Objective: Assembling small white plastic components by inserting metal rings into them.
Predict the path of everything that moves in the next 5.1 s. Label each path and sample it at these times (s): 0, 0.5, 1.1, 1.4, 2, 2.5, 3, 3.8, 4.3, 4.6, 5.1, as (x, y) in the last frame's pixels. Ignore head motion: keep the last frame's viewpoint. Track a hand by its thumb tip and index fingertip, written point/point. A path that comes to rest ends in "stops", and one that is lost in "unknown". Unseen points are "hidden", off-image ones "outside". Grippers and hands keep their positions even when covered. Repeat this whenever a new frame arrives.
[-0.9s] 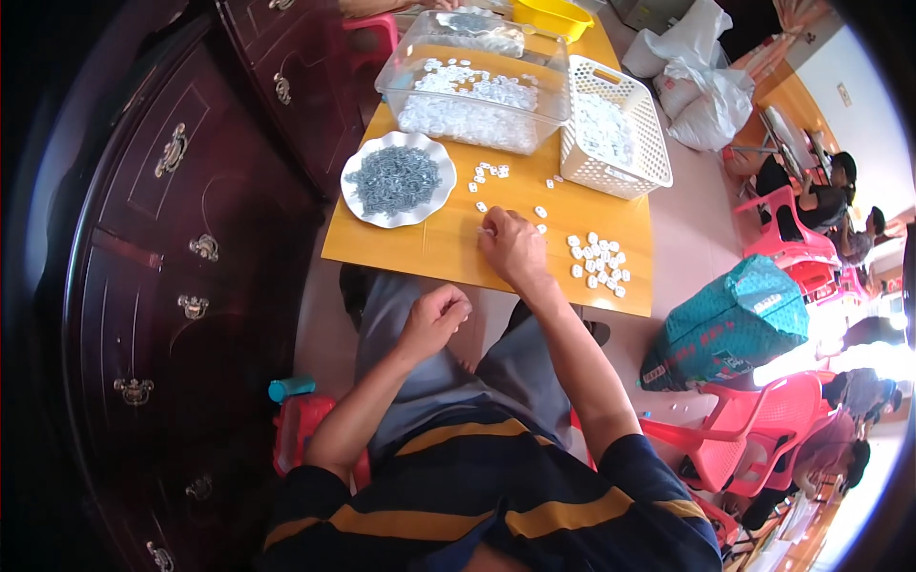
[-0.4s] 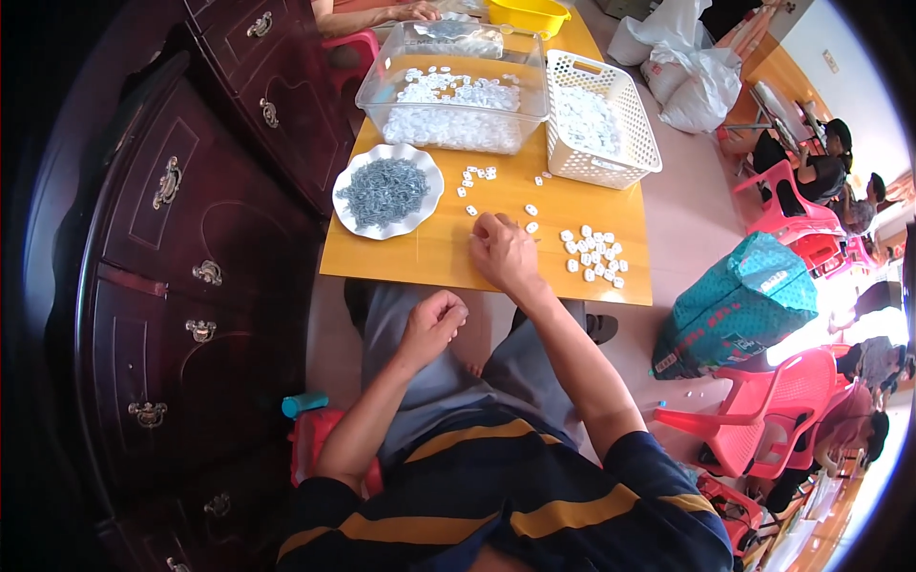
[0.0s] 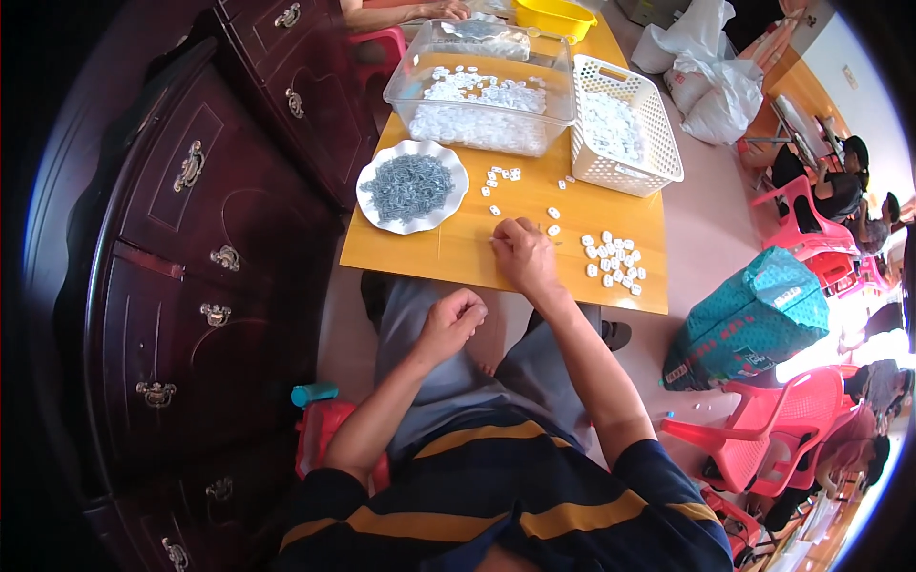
small white plastic component: hidden (504, 247) (501, 289) (508, 297) (512, 299) (512, 301) (516, 302) (525, 295) (529, 292) stops
small white plastic component: hidden hidden hidden hidden hidden hidden hidden (520, 304) (514, 301) (512, 301) (540, 337)
left hand: (483, 308)/(481, 315) (468, 281)/(469, 289) (491, 288)/(488, 292) (495, 295)/(493, 297) (501, 296)/(499, 297) unknown
right hand: (497, 241)/(502, 237) (507, 250)/(505, 253) (506, 292)/(505, 286) (511, 302)/(510, 295) (514, 303)/(514, 299) (516, 302)/(515, 300) (516, 305)/(516, 303) (528, 296)/(525, 295) (533, 294)/(530, 292) (535, 294)/(532, 292) (540, 292)/(536, 292)

